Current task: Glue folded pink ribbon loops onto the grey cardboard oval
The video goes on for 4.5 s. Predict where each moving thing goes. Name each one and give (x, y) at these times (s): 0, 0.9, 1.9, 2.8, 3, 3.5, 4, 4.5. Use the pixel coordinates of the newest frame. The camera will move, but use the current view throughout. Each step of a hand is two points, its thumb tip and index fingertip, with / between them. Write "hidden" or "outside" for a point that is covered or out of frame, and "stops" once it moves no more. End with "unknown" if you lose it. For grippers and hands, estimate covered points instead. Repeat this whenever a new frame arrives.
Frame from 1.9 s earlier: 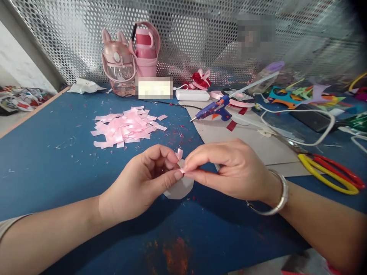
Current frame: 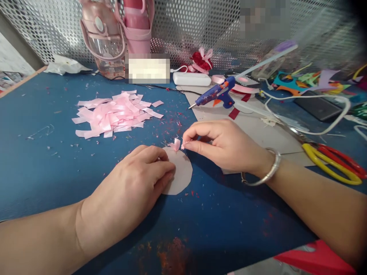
grey cardboard oval: (175, 171) (175, 171) (175, 171) (176, 160) (179, 168) (177, 182) (174, 187) (176, 177)
folded pink ribbon loops: (180, 146) (177, 146) (178, 148) (179, 146) (181, 153) (178, 158) (177, 162) (180, 158)
left hand: (172, 172)/(176, 176) (171, 176)/(166, 187) (169, 174)/(167, 177) (170, 151)/(178, 149) (174, 156)/(186, 153) (184, 162)/(193, 161) (185, 166)/(192, 165) (181, 159)/(191, 154)
right hand: (185, 141)/(185, 148) (183, 144)/(178, 152) (196, 143)/(201, 126) (191, 151)/(188, 147) (192, 150)/(188, 151) (186, 155)/(184, 158) (187, 157)/(181, 166) (189, 152)/(190, 157)

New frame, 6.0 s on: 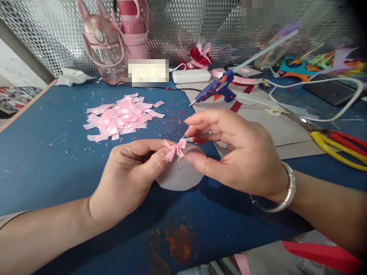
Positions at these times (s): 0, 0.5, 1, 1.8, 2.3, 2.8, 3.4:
grey cardboard oval: (179, 168) (181, 176) (181, 180) (180, 170) (180, 182) (178, 178) (178, 195)
folded pink ribbon loops: (175, 149) (179, 162) (177, 165) (173, 156) (177, 158) (175, 159) (174, 165)
left hand: (179, 150)/(182, 149) (187, 160)/(183, 159) (183, 164)/(172, 172) (176, 159)/(180, 152) (179, 159)/(183, 155) (178, 159)/(177, 157) (181, 167)/(179, 169)
right hand: (188, 152)/(183, 130) (187, 158)/(183, 166) (181, 160)/(183, 168) (185, 153)/(183, 143) (184, 155)/(183, 157) (183, 154)/(181, 161) (182, 164)/(186, 172)

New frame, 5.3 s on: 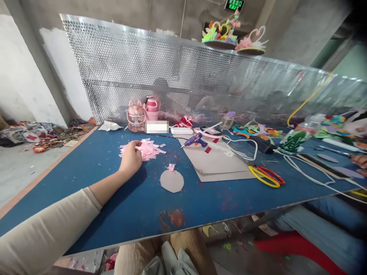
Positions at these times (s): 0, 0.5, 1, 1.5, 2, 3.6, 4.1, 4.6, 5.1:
blue hot glue gun: (194, 140) (194, 140) (194, 140) (194, 140) (190, 142) (192, 151) (193, 147) (201, 142) (201, 142)
pink ribbon strip: hidden hidden (164, 152) (168, 154) (177, 160) stops
left hand: (144, 148)/(141, 144) (149, 158)/(148, 154) (164, 159)/(166, 158) (168, 161)/(169, 156) (167, 164)/(176, 161) stops

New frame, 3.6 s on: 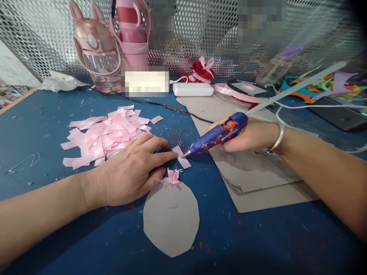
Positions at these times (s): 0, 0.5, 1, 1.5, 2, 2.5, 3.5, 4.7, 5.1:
blue hot glue gun: (220, 134) (227, 127) (236, 111) stops
pink ribbon strip: (182, 157) (182, 157) (182, 157) (182, 157) (179, 156) (201, 145) hidden hidden hidden
left hand: (165, 165)/(181, 157) (164, 166)/(180, 159) (164, 166)/(179, 157) (164, 166)/(178, 158) (163, 165)/(179, 157) (146, 159)/(145, 152) unknown
right hand: (219, 145)/(221, 145) (218, 143)/(214, 139) (236, 115)/(228, 111) (281, 110)/(274, 93) (187, 160)/(185, 163) (233, 150)/(224, 161) unknown

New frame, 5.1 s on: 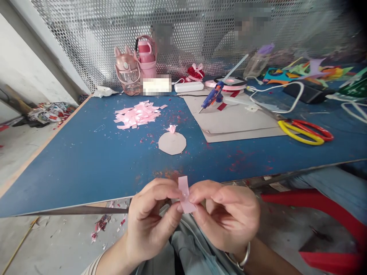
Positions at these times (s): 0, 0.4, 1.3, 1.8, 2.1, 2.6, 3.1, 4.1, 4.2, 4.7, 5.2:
pink ribbon strip: (185, 195) (184, 194) (180, 193) (181, 195) (180, 193) (181, 195) (183, 196) (179, 199) (179, 199) (180, 215) (185, 221)
left hand: (180, 204)/(184, 201) (180, 203)/(181, 205) (177, 201)/(180, 202) (177, 200)/(182, 202) (177, 200)/(182, 202) (175, 200)/(177, 199) (177, 206)/(154, 190) (172, 202)/(160, 214) (172, 201)/(156, 217) (173, 214)/(145, 235) (177, 216)/(151, 231)
right hand: (194, 206)/(220, 196) (194, 203)/(221, 193) (189, 195)/(214, 171) (188, 200)/(216, 171) (189, 196)/(217, 171) (187, 197)/(213, 167) (186, 197)/(215, 169) (183, 204)/(206, 187) (187, 200)/(217, 183) (181, 211)/(203, 189) (178, 216)/(194, 188)

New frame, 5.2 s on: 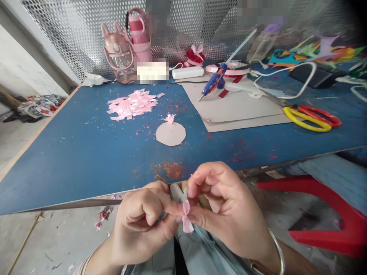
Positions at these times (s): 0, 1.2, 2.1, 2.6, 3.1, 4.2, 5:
pink ribbon strip: (186, 217) (195, 177) (156, 156) (165, 151) (176, 108) (171, 111) (179, 120)
left hand: (177, 211)/(149, 229) (169, 184)/(173, 175) (158, 165)/(161, 167) (165, 158)/(169, 165) (175, 115)/(178, 116) (172, 113)/(172, 119) (178, 123)/(178, 125)
right hand: (179, 212)/(196, 182) (199, 173)/(212, 157) (204, 152)/(199, 157) (201, 151)/(204, 155) (180, 113)/(176, 111) (205, 89)/(201, 83) (186, 116)/(179, 116)

